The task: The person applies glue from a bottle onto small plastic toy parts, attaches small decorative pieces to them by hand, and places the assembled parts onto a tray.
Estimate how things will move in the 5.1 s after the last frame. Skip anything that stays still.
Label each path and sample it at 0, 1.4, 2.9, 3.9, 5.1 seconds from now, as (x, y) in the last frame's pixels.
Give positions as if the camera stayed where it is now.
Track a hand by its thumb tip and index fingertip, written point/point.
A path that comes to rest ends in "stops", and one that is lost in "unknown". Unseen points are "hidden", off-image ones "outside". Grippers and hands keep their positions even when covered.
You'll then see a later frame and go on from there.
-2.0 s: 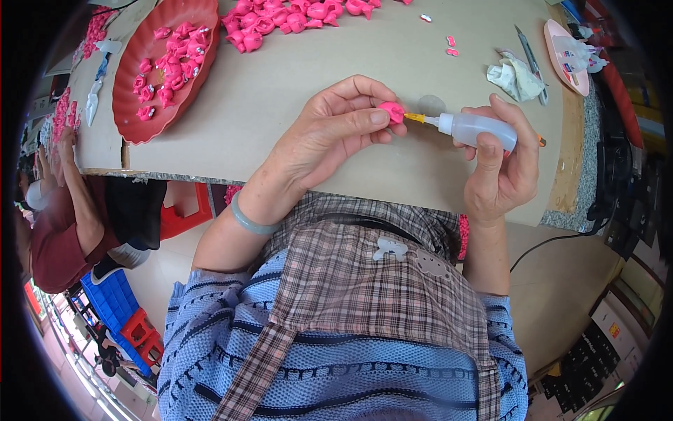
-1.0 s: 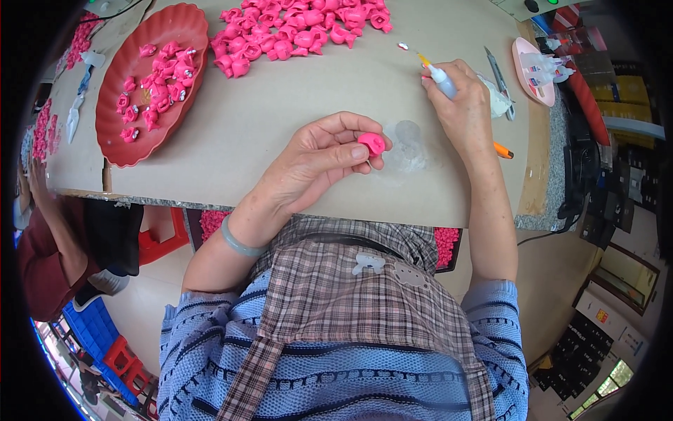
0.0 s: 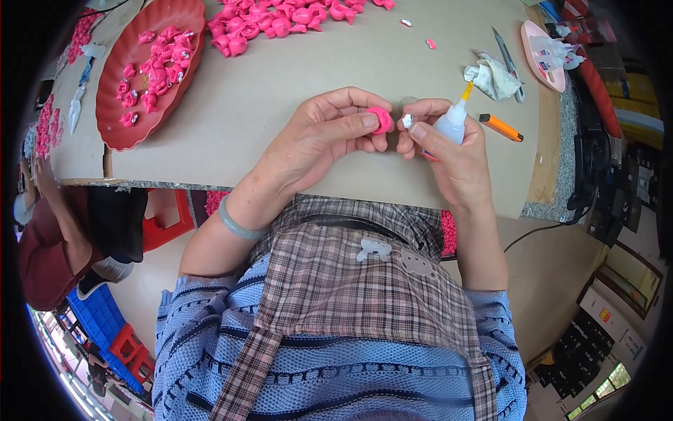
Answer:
glue bottle with yellow nozzle: (450, 124) (432, 155) (419, 161) (436, 130) (430, 134)
pink plastic toy part: (380, 120) (383, 130) (382, 129) (341, 111) hidden
small white and pink decorative piece: (407, 121) (396, 132) (395, 132) hidden hidden
left hand: (374, 116)/(389, 109) (387, 126)/(392, 124) (386, 129)/(388, 124) (334, 92)/(363, 98) (258, 61)/(262, 31)
right hand: (414, 125)/(406, 108) (403, 140)/(401, 122) (397, 134)/(401, 120) (407, 117)/(402, 99) (401, 123)/(397, 108)

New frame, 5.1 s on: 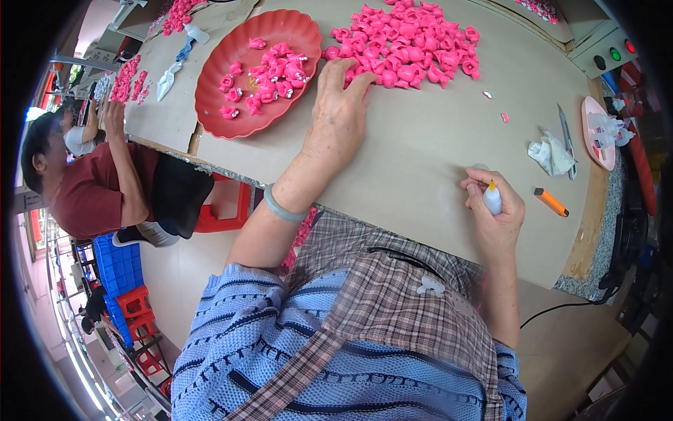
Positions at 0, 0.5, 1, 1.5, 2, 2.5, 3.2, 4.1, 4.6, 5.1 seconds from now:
glue bottle with yellow nozzle: (492, 199) (488, 197) (486, 195) (503, 189) (497, 193) (508, 198) (498, 207) stops
pink plastic toy part: hidden hidden (379, 97) (411, 151) (427, 174) (435, 185) (435, 184) (436, 187) (434, 185) (434, 181)
left hand: (363, 101)/(371, 76) (387, 117)/(396, 85) (382, 106)/(388, 87) (395, 148)/(414, 128) (411, 159)/(437, 156) (422, 179)/(443, 170) (424, 180)/(443, 170) (428, 182)/(442, 173) (426, 178)/(440, 172) (426, 183)/(438, 166)
right hand: (471, 185)/(470, 172) (466, 186)/(468, 174) (464, 184)/(468, 174) (479, 185)/(485, 159) (488, 194)/(495, 170) (518, 193)/(527, 164) (506, 213)/(523, 174) unknown

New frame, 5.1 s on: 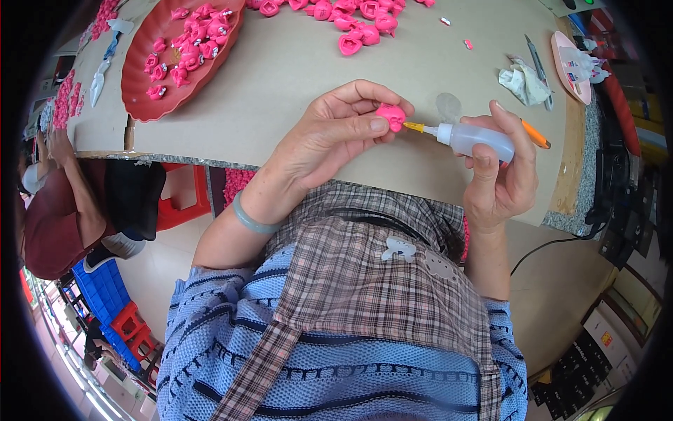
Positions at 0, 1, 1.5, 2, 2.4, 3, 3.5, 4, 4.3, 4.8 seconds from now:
glue bottle with yellow nozzle: (473, 141) (470, 136) (507, 113) (480, 48) (482, 67) (468, 129) (461, 151) (456, 156) (456, 160) (451, 167)
pink plastic toy part: (391, 117) (392, 118) (390, 123) (393, 121) (391, 124) (404, 129) (407, 136) stops
small white and pink decorative piece: (468, 44) (468, 44) (468, 44) (457, 57) (448, 67) (427, 121) (420, 136) stops
left hand: (382, 120)/(394, 98) (384, 120)/(397, 99) (379, 123)/(391, 107) (380, 117)/(399, 106) (383, 119)/(404, 112) (400, 124)/(415, 118) (407, 132)/(417, 125) (411, 137)/(420, 130) stops
right hand: (479, 143)/(496, 102) (462, 141)/(487, 106) (494, 116)/(503, 97) (476, 46)/(478, 41) (455, 74)/(450, 70) (430, 126)/(430, 110) (417, 147)/(423, 127) (411, 149)/(420, 133) (425, 151)/(423, 133) (422, 148)/(429, 133)

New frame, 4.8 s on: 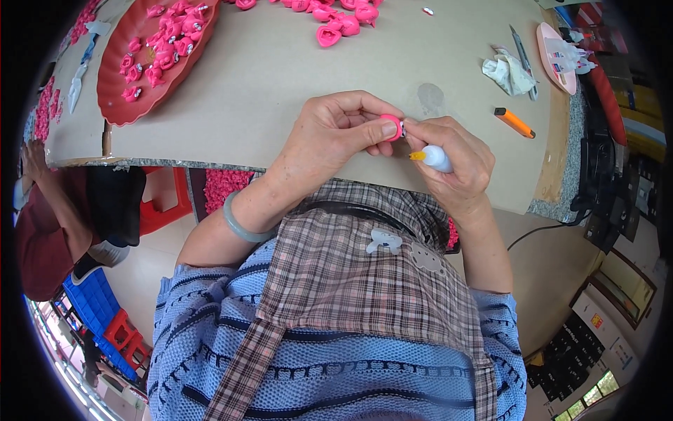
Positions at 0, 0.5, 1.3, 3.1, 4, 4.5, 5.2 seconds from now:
glue bottle with yellow nozzle: (435, 159) (434, 156) (434, 159) (436, 134) (436, 133) (432, 131) (448, 116)
pink plastic toy part: (391, 127) (391, 128) (393, 127) (325, 111) hidden hidden hidden
pink plastic toy part: (329, 35) (329, 35) (329, 35) (329, 35) (329, 35) (329, 35) (354, 83)
left hand: (395, 126)/(400, 118) (398, 123)/(401, 117) (395, 126)/(401, 115) (329, 75)/(363, 73) (187, 26)/(208, 33) (325, 43)/(312, 26) (336, 67)/(364, 51)
right hand: (405, 140)/(412, 125) (403, 137)/(411, 125) (404, 135)/(412, 125) (406, 123)/(410, 110) (408, 121)/(410, 111) (404, 123)/(406, 110) (431, 116)/(440, 79)

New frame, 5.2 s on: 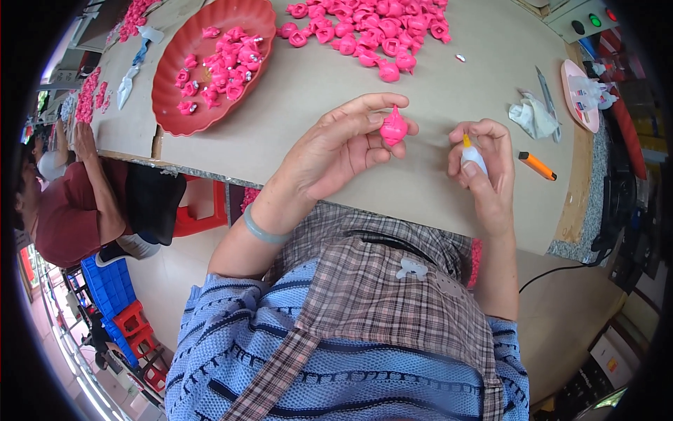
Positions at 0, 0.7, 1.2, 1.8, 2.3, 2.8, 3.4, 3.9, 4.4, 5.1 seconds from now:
glue bottle with yellow nozzle: (473, 162) (496, 153) (491, 171) (487, 172) (487, 171) (488, 173) (489, 175) (484, 173) (484, 172) (519, 133)
pink plastic toy part: (393, 128) (409, 143) (415, 153) (416, 153) (417, 153) (416, 151) stops
left hand: (379, 114)/(403, 99) (391, 130)/(417, 126) (401, 143)/(420, 137) stops
right hand: (459, 161)/(468, 127) (486, 155)/(504, 125) (503, 176)/(509, 133) (495, 178)/(505, 135) (493, 175)/(504, 136) unknown

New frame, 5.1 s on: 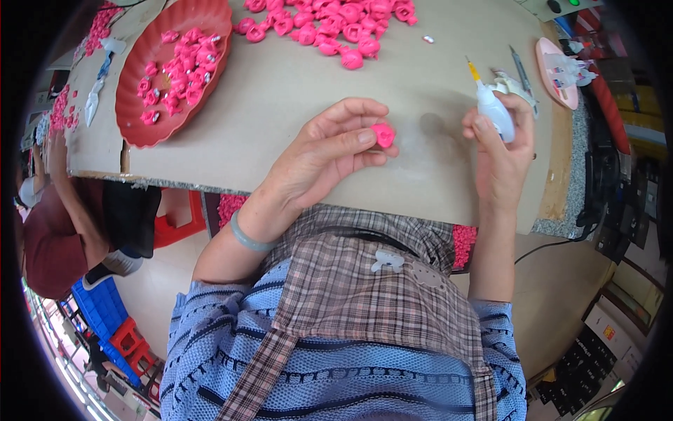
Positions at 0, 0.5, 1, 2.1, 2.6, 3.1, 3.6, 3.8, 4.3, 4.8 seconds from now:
glue bottle with yellow nozzle: (493, 113) (459, 40) (468, 70) (442, 164) (437, 163) (440, 172) (431, 185) stops
pink plastic toy part: (383, 135) (384, 139) (379, 140) (395, 151) stops
small white and pink decorative piece: (428, 39) (428, 39) (438, 68) (408, 154) stops
left hand: (370, 132)/(386, 117) (373, 140)/(393, 123) (370, 137)/(392, 126) (393, 150)/(403, 138) (396, 145)/(399, 140) (397, 149)/(401, 140) (399, 157)/(402, 148) (399, 157)/(402, 148) (398, 156)/(402, 147) (394, 154)/(399, 141)
right hand: (485, 114)/(495, 92) (443, 43)/(444, 36) (442, 71)/(436, 67) (409, 161)/(411, 144) (400, 158)/(406, 138) (416, 158)/(418, 145) (408, 166)/(416, 157) (407, 165)/(416, 157) (407, 164)/(416, 156) (408, 163)/(415, 150)

